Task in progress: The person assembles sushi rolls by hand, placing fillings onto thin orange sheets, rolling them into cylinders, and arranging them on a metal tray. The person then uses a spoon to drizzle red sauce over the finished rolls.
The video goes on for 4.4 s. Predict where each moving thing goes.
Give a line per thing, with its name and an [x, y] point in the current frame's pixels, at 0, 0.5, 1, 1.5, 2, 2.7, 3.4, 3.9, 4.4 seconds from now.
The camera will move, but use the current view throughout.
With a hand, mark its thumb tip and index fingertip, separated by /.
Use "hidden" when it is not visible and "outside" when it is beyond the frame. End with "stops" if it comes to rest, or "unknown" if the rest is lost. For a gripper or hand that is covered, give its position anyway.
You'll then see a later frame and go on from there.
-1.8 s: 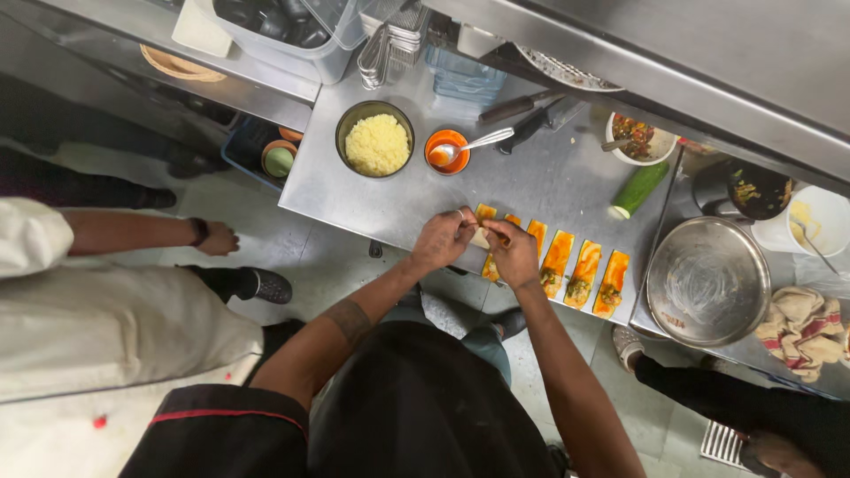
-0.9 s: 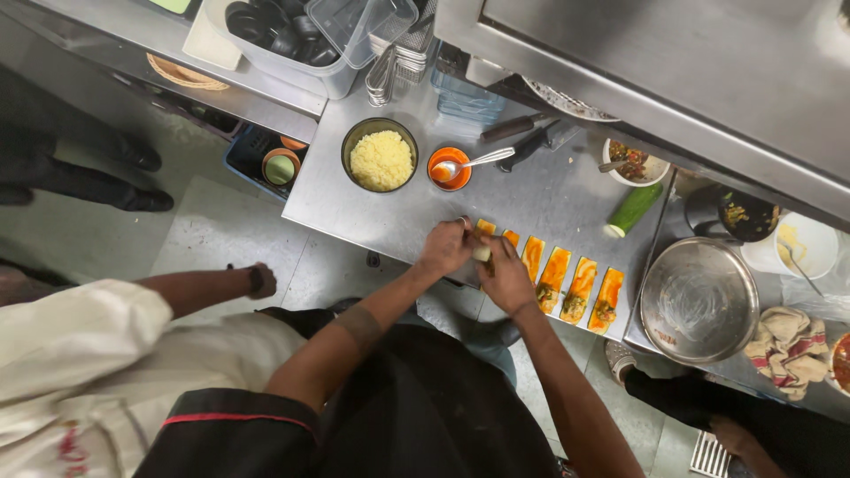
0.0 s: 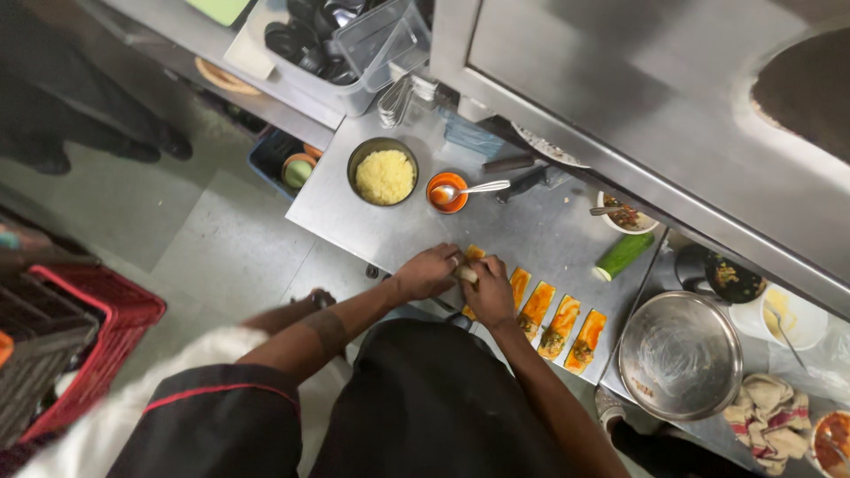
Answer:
sauced zucchini strip with filling: [467, 271] [450, 267] [451, 267] [454, 274] [452, 271] [452, 266] [453, 265] [455, 266] [462, 260]

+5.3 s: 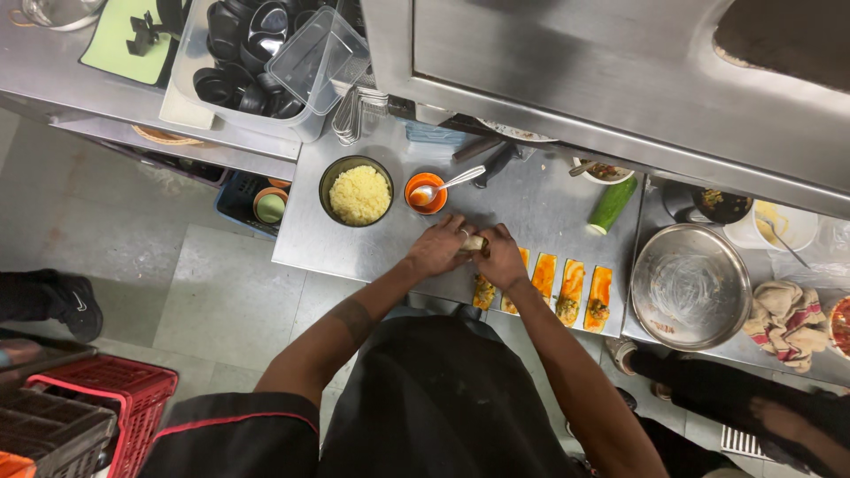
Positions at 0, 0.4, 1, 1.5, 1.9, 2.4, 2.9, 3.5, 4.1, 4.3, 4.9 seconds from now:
sauced zucchini strip with filling: [474, 243] [471, 238] [483, 248] [500, 264] [512, 277] [582, 301] [683, 334] [681, 266] stops
left hand: [466, 258]/[471, 231] [471, 248]/[470, 231] [486, 246]/[491, 249] [506, 261]/[514, 268] [517, 275]/[523, 280] [578, 293]/[576, 300] [672, 354]/[656, 341] [680, 322]/[647, 299] [596, 341]/[581, 321] [499, 329]/[489, 318] [464, 318]/[467, 306]
right hand: [475, 252]/[477, 237] [484, 234]/[477, 233] [486, 268]/[485, 226] [485, 286]/[501, 239] [499, 291]/[518, 255] [564, 311]/[593, 282] [686, 340]/[670, 319] [678, 264]/[674, 257] [674, 271]/[690, 254] [694, 284]/[717, 269] [486, 330]/[486, 317]

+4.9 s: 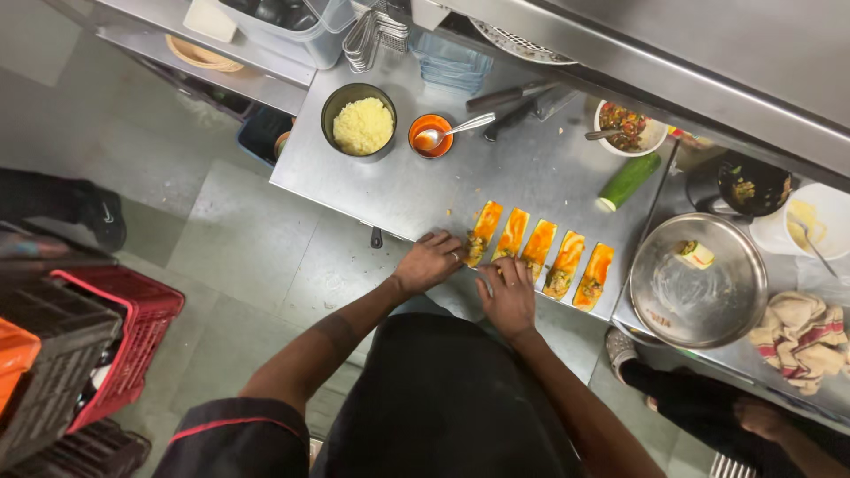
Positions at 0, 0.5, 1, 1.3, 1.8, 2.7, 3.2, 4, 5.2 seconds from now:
sauced zucchini strip with filling: [483, 232] [485, 233] [487, 228] [487, 225] [486, 227] [485, 234] [485, 233] [488, 227] [495, 219]
left hand: [458, 266]/[463, 255] [466, 258]/[465, 250] [476, 238]/[476, 229] [482, 228]/[479, 221] [484, 220]/[478, 222] [476, 241]/[482, 225] [477, 238]/[481, 223] [484, 229]/[477, 216] [486, 214]/[484, 200]
right hand: [477, 280]/[480, 266] [472, 264]/[480, 241] [481, 248]/[482, 236] [482, 239]/[491, 214] [483, 239]/[484, 226] [484, 244]/[491, 223] [485, 243]/[488, 226] [487, 240]/[492, 220] [490, 230]/[500, 205]

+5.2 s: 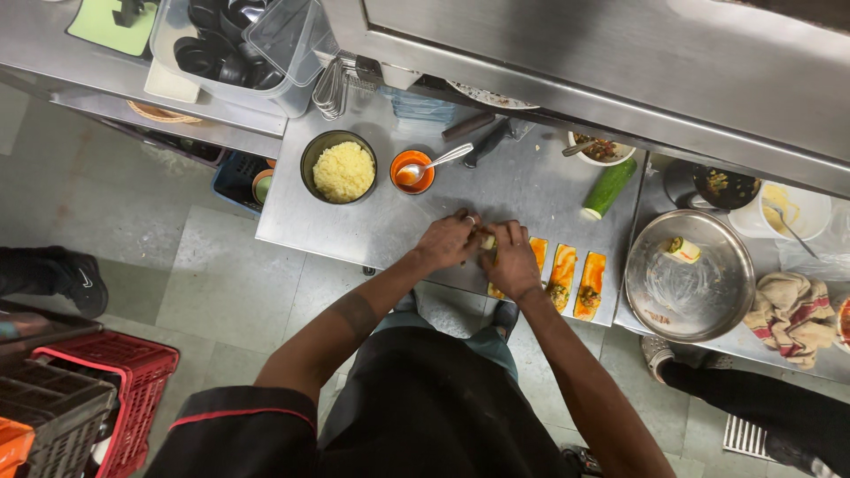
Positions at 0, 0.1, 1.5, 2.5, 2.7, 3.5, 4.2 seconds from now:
sauced zucchini strip with filling: [486, 240] [487, 239] [531, 238] [624, 315] [652, 310] [687, 252] [702, 258]
left hand: [478, 238]/[474, 225] [481, 231]/[476, 214] [522, 232]/[538, 244] [639, 334]/[610, 314] [669, 323]/[640, 292] [673, 257]/[668, 228] [486, 312]/[488, 295]
right hand: [485, 255]/[491, 229] [486, 250]/[488, 228] [512, 250]/[526, 213] [644, 323]/[630, 307] [672, 317]/[661, 304] [696, 256]/[698, 248] [563, 318]/[568, 305]

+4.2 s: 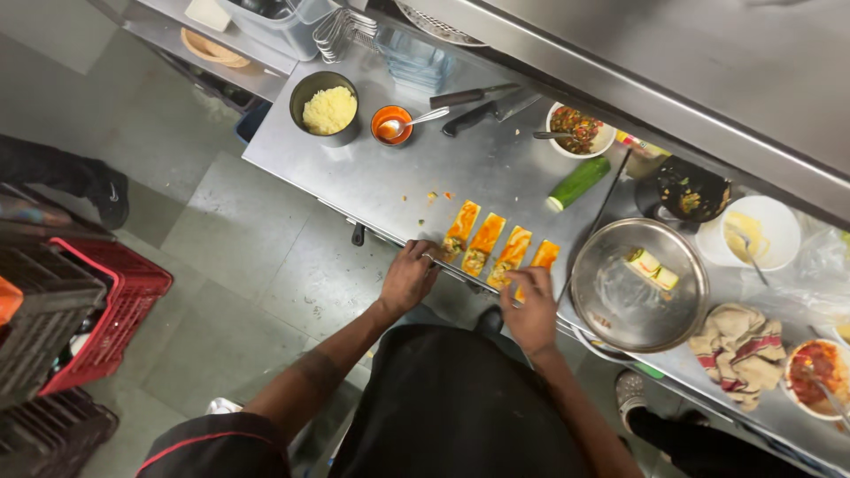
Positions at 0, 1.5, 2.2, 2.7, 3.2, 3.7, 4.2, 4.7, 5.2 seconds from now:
left hand: [436, 270]/[441, 254] [438, 259]/[437, 250] [452, 234]/[453, 227] [458, 218]/[459, 213] [461, 217]/[460, 214] [463, 216]/[461, 212] [453, 236]/[460, 222] [453, 231]/[459, 219] [455, 229]/[462, 216]
right hand: [503, 288]/[509, 275] [450, 259]/[450, 260] [467, 235]/[471, 230] [478, 231]/[478, 218] [459, 238]/[467, 212] [461, 235]/[466, 222] [459, 235]/[465, 223] [458, 236]/[469, 216] [466, 232]/[475, 213]

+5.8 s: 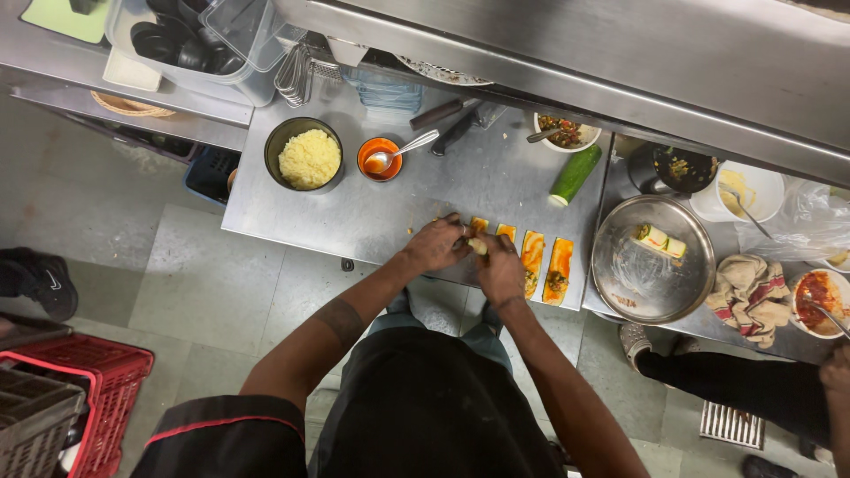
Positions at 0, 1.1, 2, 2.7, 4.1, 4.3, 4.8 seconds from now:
sauced zucchini strip with filling: [478, 244] [478, 237] [479, 233] [482, 219] [535, 254] [558, 262] [624, 295]
left hand: [467, 250]/[470, 237] [471, 243]/[472, 225] [471, 243]/[473, 222] [475, 214]/[471, 200] [533, 251]/[532, 256] [555, 261]/[552, 265] [635, 306]/[609, 294]
right hand: [480, 257]/[482, 233] [479, 249]/[483, 232] [481, 245]/[485, 226] [481, 231]/[482, 207] [520, 273]/[543, 228] [544, 279]/[564, 242] [644, 296]/[627, 281]

